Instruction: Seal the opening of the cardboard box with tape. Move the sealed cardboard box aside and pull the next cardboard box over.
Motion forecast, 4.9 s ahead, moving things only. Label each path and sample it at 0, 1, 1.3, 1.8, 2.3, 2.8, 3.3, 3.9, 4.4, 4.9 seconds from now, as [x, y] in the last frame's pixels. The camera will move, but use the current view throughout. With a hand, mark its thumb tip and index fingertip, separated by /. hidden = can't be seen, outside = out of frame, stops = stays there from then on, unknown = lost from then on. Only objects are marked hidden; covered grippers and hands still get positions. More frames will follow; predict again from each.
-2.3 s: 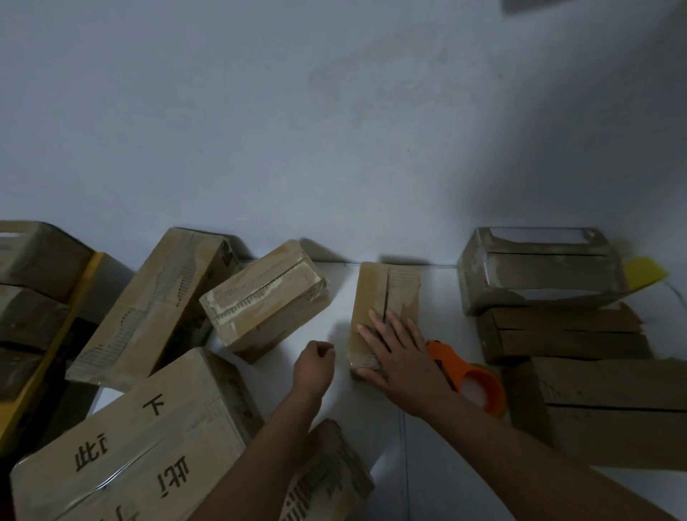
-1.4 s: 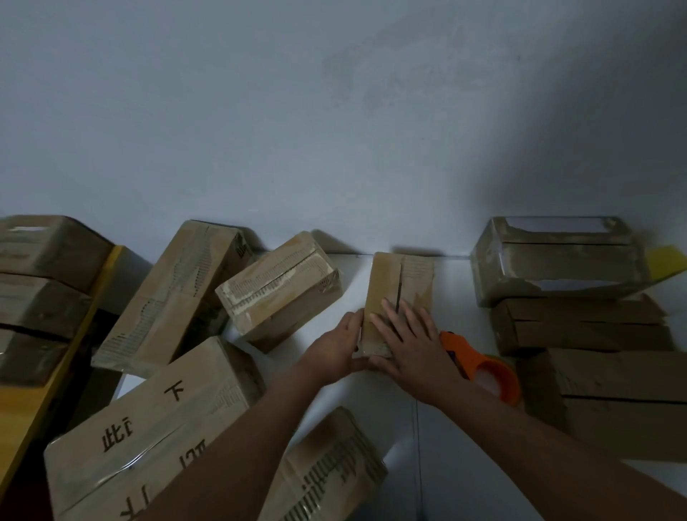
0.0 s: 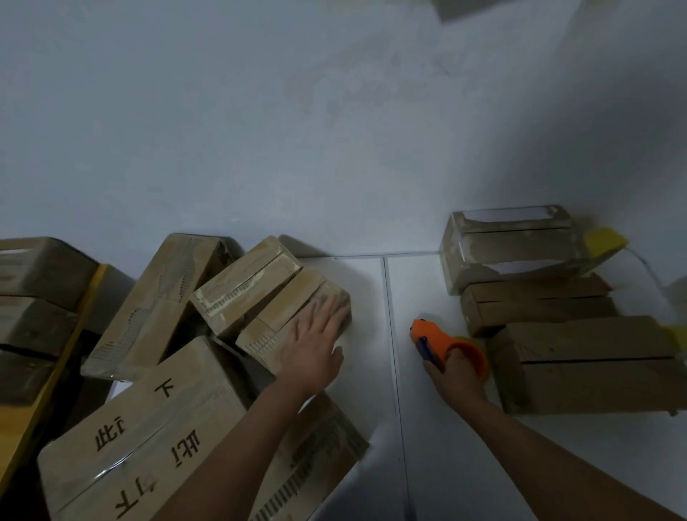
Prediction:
orange and blue tape dispenser: [445, 348] [637, 358] [623, 374] [545, 426] [543, 432] [581, 435] [637, 428] [582, 417] stops
plain brown cardboard box: [588, 365] [575, 374] [559, 391] [497, 416] [507, 433] [516, 419] stops
left hand: [339, 344]/[345, 303] [568, 414]/[572, 362] [512, 421]/[540, 380] [457, 429]/[469, 408] [464, 373]/[479, 384] [497, 394]/[504, 395] [412, 358]/[415, 357] [396, 376]/[402, 384] [409, 385]/[414, 387] [414, 383]/[393, 364]
right hand: [426, 362]/[443, 365] [675, 354]/[668, 378] [655, 364]/[637, 377] [557, 382]/[543, 406] [554, 391]/[556, 418] [581, 396]/[575, 412] [615, 385]/[625, 404] [556, 378]/[581, 394] [550, 379]/[585, 398] [551, 378]/[579, 395]

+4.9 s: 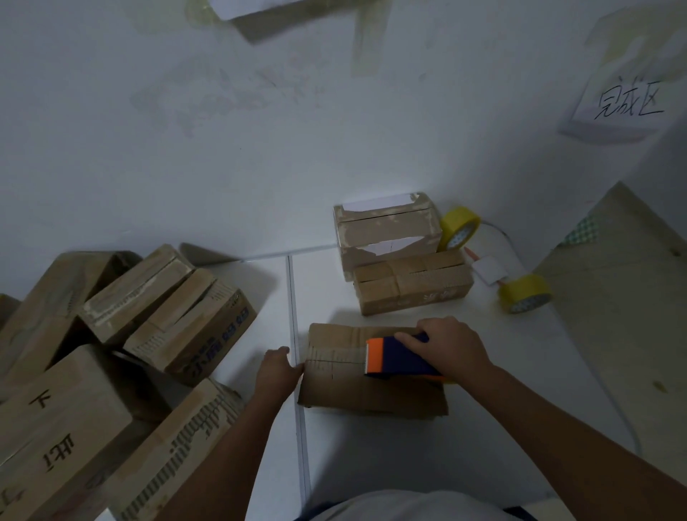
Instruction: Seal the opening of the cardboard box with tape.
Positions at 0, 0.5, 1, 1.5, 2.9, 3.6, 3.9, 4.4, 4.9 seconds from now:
orange and blue tape dispenser: [409, 358] [404, 358] [406, 361] [454, 367] [422, 395] [450, 414] [425, 403] [418, 401] [444, 364]
plain brown cardboard box: [371, 371] [374, 370] [375, 371] [378, 367] [332, 344] [328, 342] [328, 339] [325, 336] [320, 333]
left hand: [302, 361]/[286, 348] [316, 347]/[304, 332] [363, 400]/[353, 333] [362, 400]/[352, 334] [365, 363]/[358, 329] [358, 352]/[346, 317] [384, 362]/[363, 325] [380, 365]/[365, 328] [342, 406]/[341, 346]
right hand: [395, 332]/[420, 343] [392, 332]/[417, 342] [395, 334]/[424, 346] [443, 343]/[469, 358] [414, 378]/[433, 391] [441, 394]/[464, 412] [425, 392]/[437, 388] [415, 378]/[424, 371] [440, 395]/[433, 364]

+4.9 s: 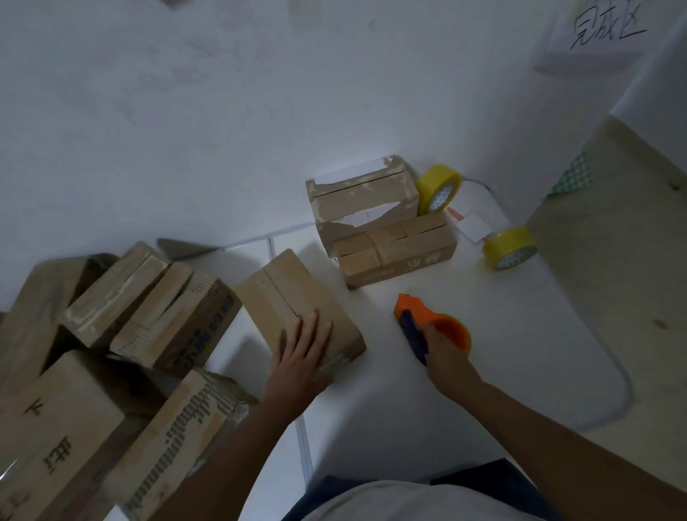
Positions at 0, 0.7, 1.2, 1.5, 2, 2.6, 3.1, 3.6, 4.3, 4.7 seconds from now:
orange and blue tape dispenser: [430, 329] [429, 335] [428, 328] [434, 332] [409, 351] [398, 353] [410, 353] [411, 347] [400, 336] [398, 339]
plain brown cardboard box: [301, 313] [302, 315] [308, 314] [313, 318] [312, 310] stops
left hand: [332, 380]/[324, 323] [313, 382]/[311, 333] [306, 386]/[306, 336] [298, 385]/[314, 339] [335, 334]/[344, 330] [348, 331]/[359, 337] [280, 334]/[292, 340] [275, 344]/[286, 353] [266, 361]/[266, 364] [284, 361]/[270, 367]
right hand: [429, 359]/[420, 329] [343, 375]/[340, 373] [413, 350]/[430, 342] [432, 351]/[437, 350] [422, 330]/[430, 351] [405, 328]/[412, 344] [404, 330]/[425, 342] [398, 326]/[429, 332] [385, 317]/[419, 322] [384, 320]/[417, 324]

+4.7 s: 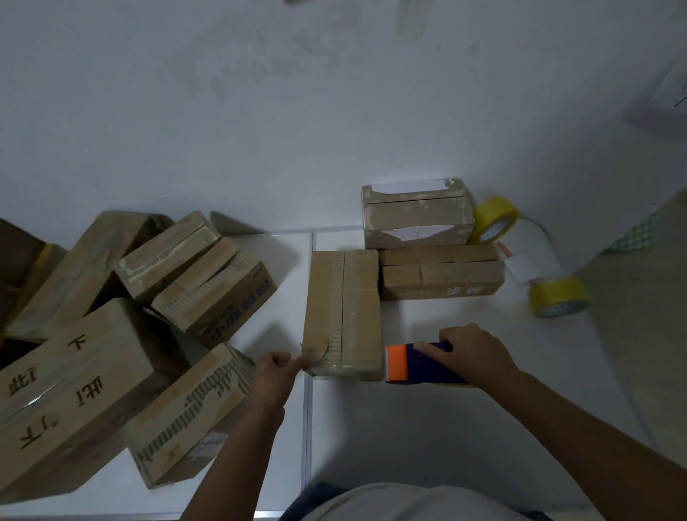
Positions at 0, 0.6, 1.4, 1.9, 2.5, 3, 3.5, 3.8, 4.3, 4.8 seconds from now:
orange and blue tape dispenser: [426, 363] [412, 372] [412, 375] [424, 376] [442, 375] [423, 360] [462, 339] [455, 342] stops
left hand: [308, 357]/[293, 359] [302, 348]/[291, 347] [349, 338]/[363, 310] [362, 353]/[371, 322] [368, 354]/[379, 340] [373, 358]/[383, 351] [374, 363]/[385, 356] [375, 360]/[386, 353] [377, 354]/[379, 329] [372, 373]/[377, 335]
right hand: [416, 341]/[447, 353] [405, 349]/[433, 365] [405, 352]/[433, 370] [418, 356]/[446, 369] [441, 365]/[460, 370] [417, 355]/[432, 347] [466, 332]/[484, 339] [453, 358]/[451, 346] [408, 372]/[405, 369] [413, 361]/[413, 369]

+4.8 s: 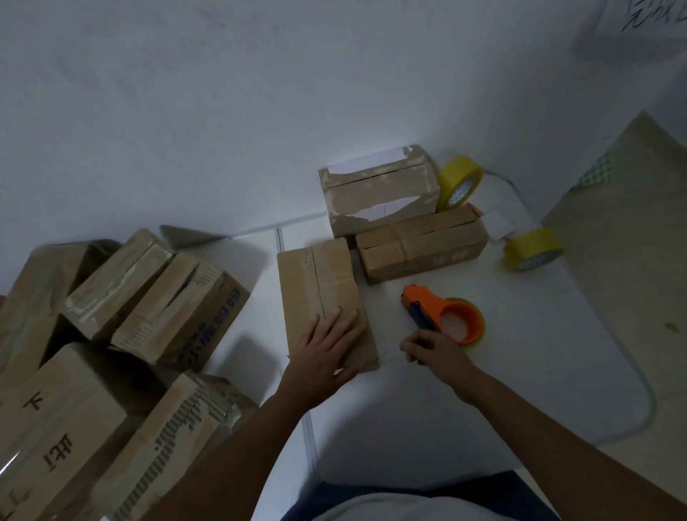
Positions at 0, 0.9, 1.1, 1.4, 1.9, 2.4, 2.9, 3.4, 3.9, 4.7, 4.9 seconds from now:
left hand: [362, 364]/[360, 324] [347, 382]/[360, 327] [348, 378]/[361, 326] [348, 376]/[361, 325] [348, 377]/[361, 326] [269, 359]/[258, 346] [275, 392]/[281, 388] [284, 378]/[289, 382] [297, 371]/[303, 368] [307, 384]/[298, 362] [303, 380]/[293, 359]
right hand: [402, 344]/[403, 351] [383, 331]/[382, 340] [375, 328]/[375, 336] [370, 331]/[375, 313] [365, 350]/[369, 324] [337, 356]/[341, 314] [317, 376]/[311, 342] [327, 378]/[312, 339] stops

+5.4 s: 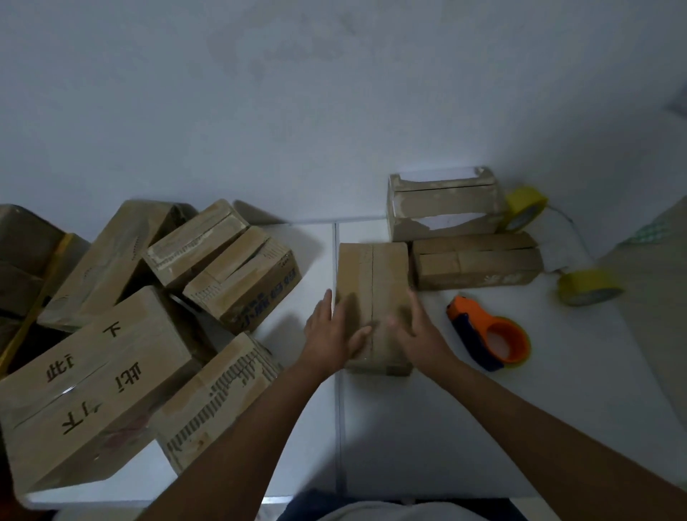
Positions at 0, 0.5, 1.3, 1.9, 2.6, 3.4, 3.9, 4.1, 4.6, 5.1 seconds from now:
orange and blue tape dispenser: [488, 333] [488, 333] [488, 333] [486, 328] [451, 340] [437, 339] [471, 337] [471, 330] [474, 318] [463, 306]
plain brown cardboard box: [374, 307] [364, 303] [365, 321] [365, 300] [370, 279] stops
left hand: [370, 327]/[348, 292] [361, 341]/[384, 287] [384, 343]/[389, 316] [364, 360]/[386, 320] [408, 299]/[419, 317] [386, 319]/[397, 324] [328, 311]/[339, 323] [330, 313]/[338, 323] [313, 312]/[317, 315] [328, 329]/[321, 334]
right hand: [387, 317]/[406, 287] [429, 312]/[441, 295] [420, 341]/[415, 334] [474, 342]/[487, 340] [472, 327]/[470, 338] [444, 320]/[451, 328] [469, 315]/[483, 326] [463, 307]/[486, 316] [467, 299]/[487, 304] [451, 287]/[474, 290]

